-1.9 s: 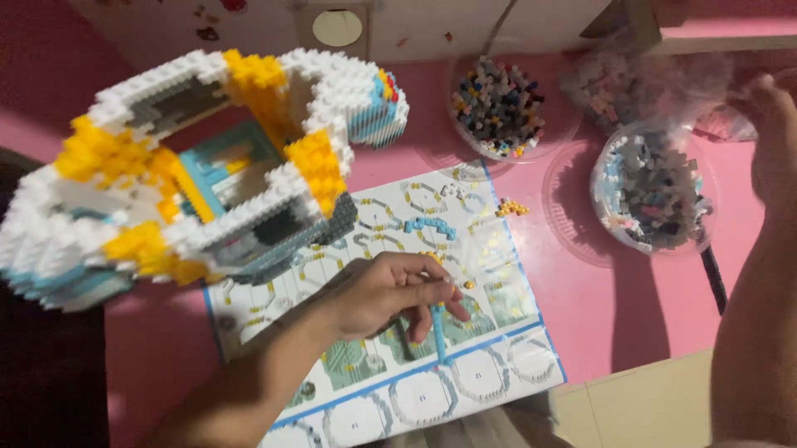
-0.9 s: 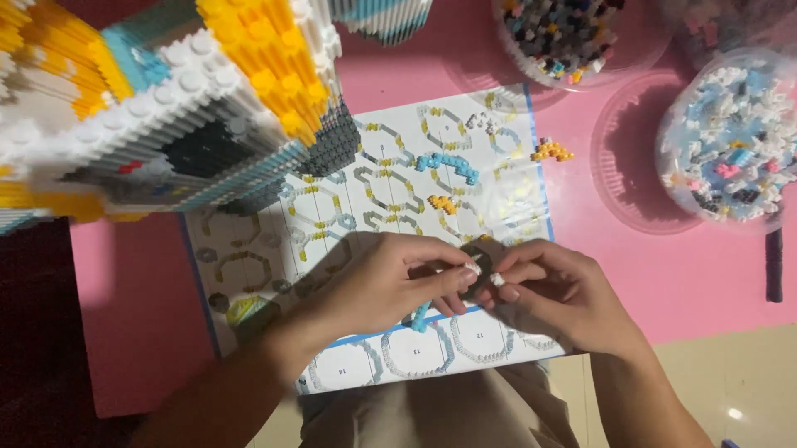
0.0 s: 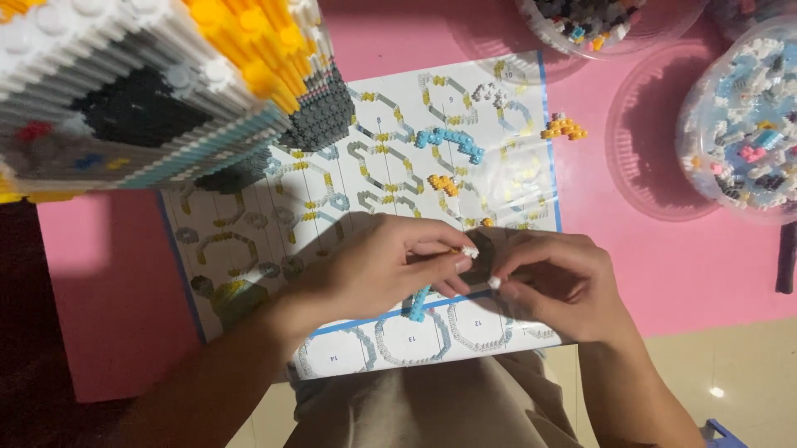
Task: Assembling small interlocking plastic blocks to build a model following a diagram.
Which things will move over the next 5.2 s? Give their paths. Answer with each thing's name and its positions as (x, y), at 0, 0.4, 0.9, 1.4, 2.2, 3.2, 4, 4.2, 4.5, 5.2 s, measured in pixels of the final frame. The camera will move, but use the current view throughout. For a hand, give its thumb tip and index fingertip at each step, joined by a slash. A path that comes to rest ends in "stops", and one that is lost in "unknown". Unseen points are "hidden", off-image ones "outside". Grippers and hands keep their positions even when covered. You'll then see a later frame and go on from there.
blue, yellow and white block strip: (423, 294) (427, 260) (431, 247) (430, 250) (427, 242) (425, 239) (427, 245) (421, 248) (415, 246) (414, 253)
small white block: (494, 283) (525, 292) (578, 71) (637, 51) (621, 55) (614, 58) (534, 116) (489, 152) (457, 186) (451, 194)
left hand: (462, 265)/(478, 262) (450, 236)/(467, 224) (449, 224)/(459, 197) (448, 232)/(443, 192) (444, 212)/(450, 208) (442, 210)/(454, 196) (450, 211)/(458, 211) (450, 210)/(456, 212) (442, 210)/(449, 201) (446, 217)/(454, 203)
right hand: (496, 286)/(492, 275) (536, 300)/(525, 291) (602, 64)/(607, 63) (661, 51)/(650, 57) (639, 50)/(629, 57) (633, 56)/(629, 62) (549, 118)/(554, 100) (503, 158)/(501, 139) (471, 187)/(464, 185) (465, 195)/(458, 190)

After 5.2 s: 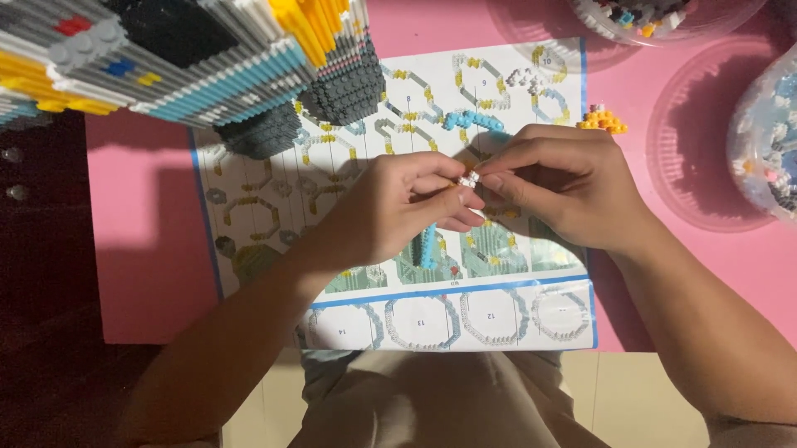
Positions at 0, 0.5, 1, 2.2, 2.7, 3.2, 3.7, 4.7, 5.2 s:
blue, yellow and white block strip: (430, 233) (430, 234) (429, 234) (429, 236) (430, 238) (428, 240) (424, 225) (415, 203) (425, 208)
left hand: (466, 198)/(476, 187) (468, 200)/(479, 190) (468, 202)/(481, 189) (467, 203)/(480, 188) (469, 204)/(481, 192) (475, 207)/(483, 206) (464, 192)/(475, 199) (449, 165)/(459, 170) (459, 170)/(469, 173)
right hand: (488, 179)/(482, 173) (487, 180)/(481, 175) (487, 182)/(482, 175) (484, 186)/(483, 179) (481, 187)/(484, 181) (492, 200)/(486, 191) outside outside (586, 98)/(585, 92)

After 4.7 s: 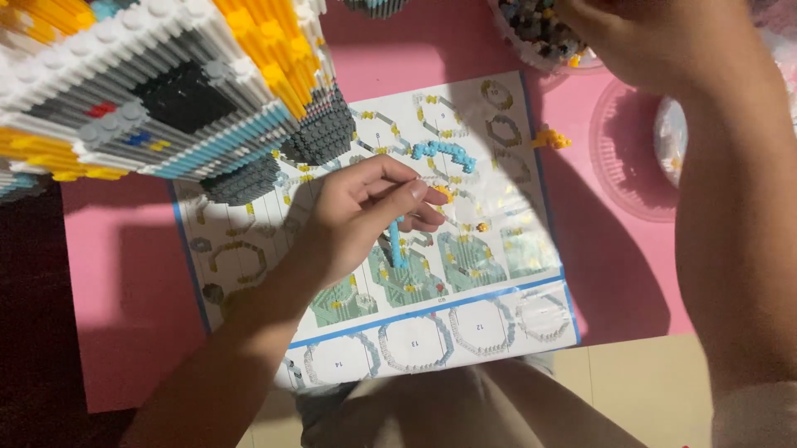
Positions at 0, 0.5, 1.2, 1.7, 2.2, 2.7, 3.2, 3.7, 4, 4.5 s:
blue, yellow and white block strip: (395, 230) (404, 234) (390, 265) (388, 268) (382, 281) (379, 287) (378, 289) (376, 290) (417, 234) (412, 217)
small grey block: hidden (523, 125) (464, 189) (467, 198) (459, 215) (456, 226) (456, 229) (454, 229) (455, 231) (453, 203)
left hand: (420, 193)/(430, 196) (430, 196)/(439, 197) (443, 215)/(452, 226) (442, 222)/(451, 231) (445, 232)/(455, 237) (451, 235)/(455, 247) (450, 235)/(452, 246) (447, 232)/(449, 246) (449, 233)/(450, 245) (443, 221)/(451, 213)
right hand: (568, 7)/(614, 24) (530, 123)/(528, 118) (472, 196)/(464, 190) (478, 201)/(463, 194) (471, 219)/(459, 211) (467, 230)/(452, 225) (467, 231)/(455, 226) (466, 234)/(452, 226) (463, 233)/(450, 227) (516, 162)/(510, 162)

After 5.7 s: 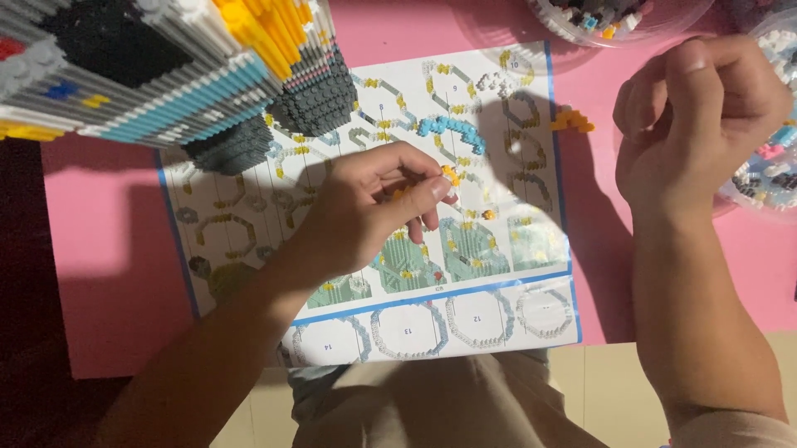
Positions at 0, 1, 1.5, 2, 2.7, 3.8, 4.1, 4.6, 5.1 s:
blue, yellow and white block strip: (401, 194) (367, 217) (356, 218) (354, 215) (360, 265) (339, 261) (343, 265) (337, 275) (337, 276)
white block cluster: (494, 83) (494, 83) (494, 83) (494, 83) hidden (467, 151) (476, 152) (473, 144) (467, 144)
left hand: (443, 192)/(444, 199) (409, 155)/(414, 159) (394, 146)/(404, 153) (387, 142)/(398, 146) (424, 185)/(421, 172) (441, 165)/(438, 174) (447, 165)/(445, 177) (438, 154)/(439, 167) (436, 153)/(439, 165)
right hand: (695, 45)/(672, 83) (668, 0)/outside unknown

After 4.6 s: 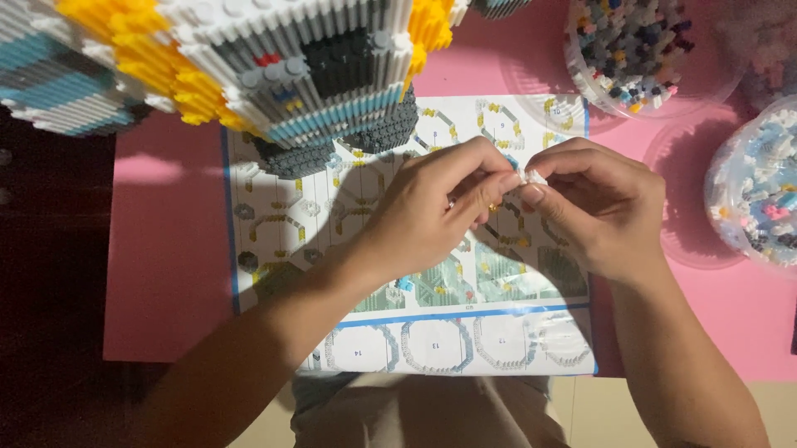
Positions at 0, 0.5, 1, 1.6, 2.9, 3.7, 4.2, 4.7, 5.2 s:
blue, yellow and white block strip: (407, 280) (407, 281) (417, 254) (417, 254) (469, 236) (479, 238) (473, 231) stops
white block cluster: (533, 178) (529, 177) (517, 133) (528, 144) stops
small white block piece: hidden hidden hidden (591, 162) (625, 134) (592, 143) (502, 199) (495, 193) (497, 193)
left hand: (509, 182)/(503, 194) (507, 182)/(504, 192) (479, 158)/(475, 167) (479, 207)/(484, 187) (479, 210)/(486, 188) (483, 214)/(490, 194) (478, 202)/(486, 177) stops
right hand: (523, 189)/(527, 178) (523, 189)/(524, 187) (532, 147)/(532, 120) (574, 163)/(578, 172) (628, 141)/(644, 132) (595, 149)/(610, 142) (508, 203)/(515, 194) (502, 201)/(505, 195) (504, 200)/(509, 196)

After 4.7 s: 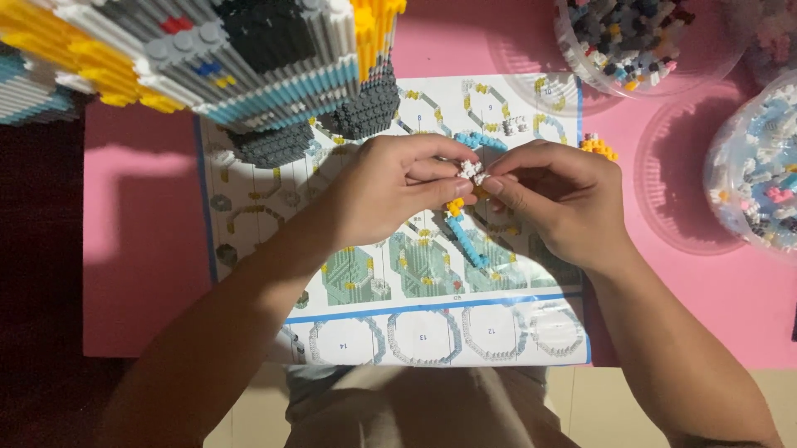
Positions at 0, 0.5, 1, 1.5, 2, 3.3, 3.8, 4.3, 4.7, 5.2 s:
blue, yellow and white block strip: (455, 220) (454, 223) (455, 222) (453, 227) (447, 233) (447, 228) (443, 224) (442, 216) (443, 219) (431, 227)
left hand: (464, 188)/(476, 159) (464, 191)/(477, 161) (465, 193)/(479, 165) (468, 198)/(481, 170) (470, 198)/(480, 169) (474, 190)/(481, 172) (475, 191)/(477, 181) (466, 186)/(470, 179) (465, 188)/(471, 185) (447, 198)/(448, 194)
right hand: (487, 186)/(491, 179) (490, 185)/(494, 180) (492, 187)/(498, 181) (491, 189)/(498, 182) (487, 193)/(495, 187) (492, 190)/(500, 182) (561, 181)/(554, 169) (627, 317)/(618, 320) (638, 317)/(620, 314) (634, 308)/(618, 310)

